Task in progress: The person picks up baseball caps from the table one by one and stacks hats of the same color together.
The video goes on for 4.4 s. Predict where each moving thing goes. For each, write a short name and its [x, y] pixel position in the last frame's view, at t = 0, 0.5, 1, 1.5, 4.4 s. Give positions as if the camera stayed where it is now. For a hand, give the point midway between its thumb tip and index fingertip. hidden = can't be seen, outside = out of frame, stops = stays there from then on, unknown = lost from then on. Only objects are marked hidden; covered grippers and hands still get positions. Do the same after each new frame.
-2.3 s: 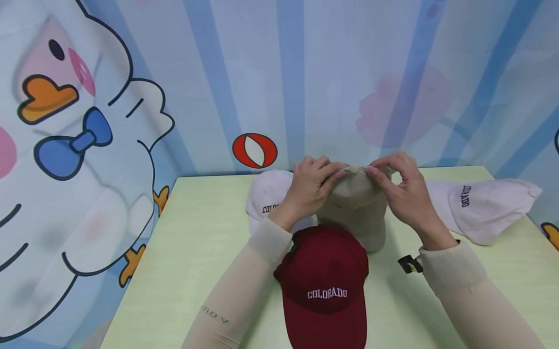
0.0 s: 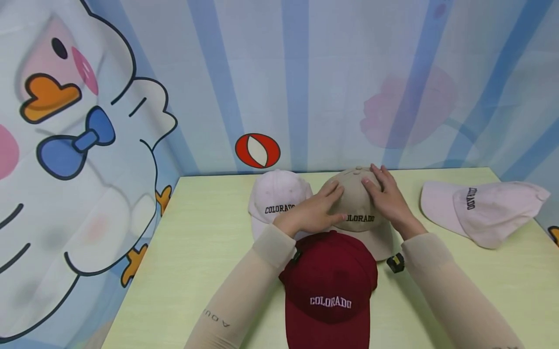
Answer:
left hand: [339, 199] [338, 201] [356, 201] [400, 215] unknown
right hand: [361, 170] [367, 171] [388, 176] [411, 188] [499, 194]

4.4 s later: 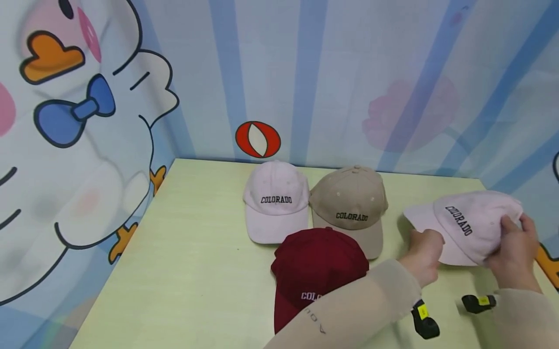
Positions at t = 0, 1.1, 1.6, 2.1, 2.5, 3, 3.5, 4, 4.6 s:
pale pink baseball cap: [466, 226] [444, 202] [418, 193] [385, 186] [350, 191] [313, 205] [292, 197] [277, 189] [276, 198]

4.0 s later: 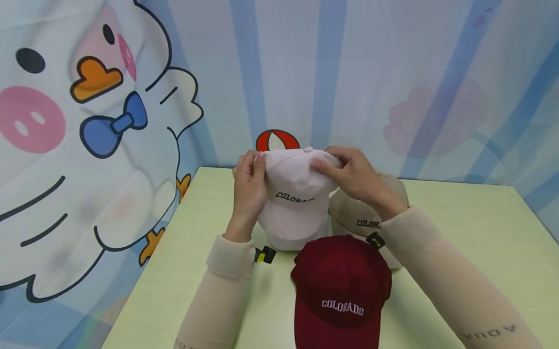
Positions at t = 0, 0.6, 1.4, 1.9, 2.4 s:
pale pink baseball cap: [296, 196] [295, 204] [296, 209] [295, 209] hidden
left hand: [267, 160] [269, 171] [269, 179] [270, 181] unknown
right hand: [311, 168] [310, 180] [317, 178] [318, 181] unknown

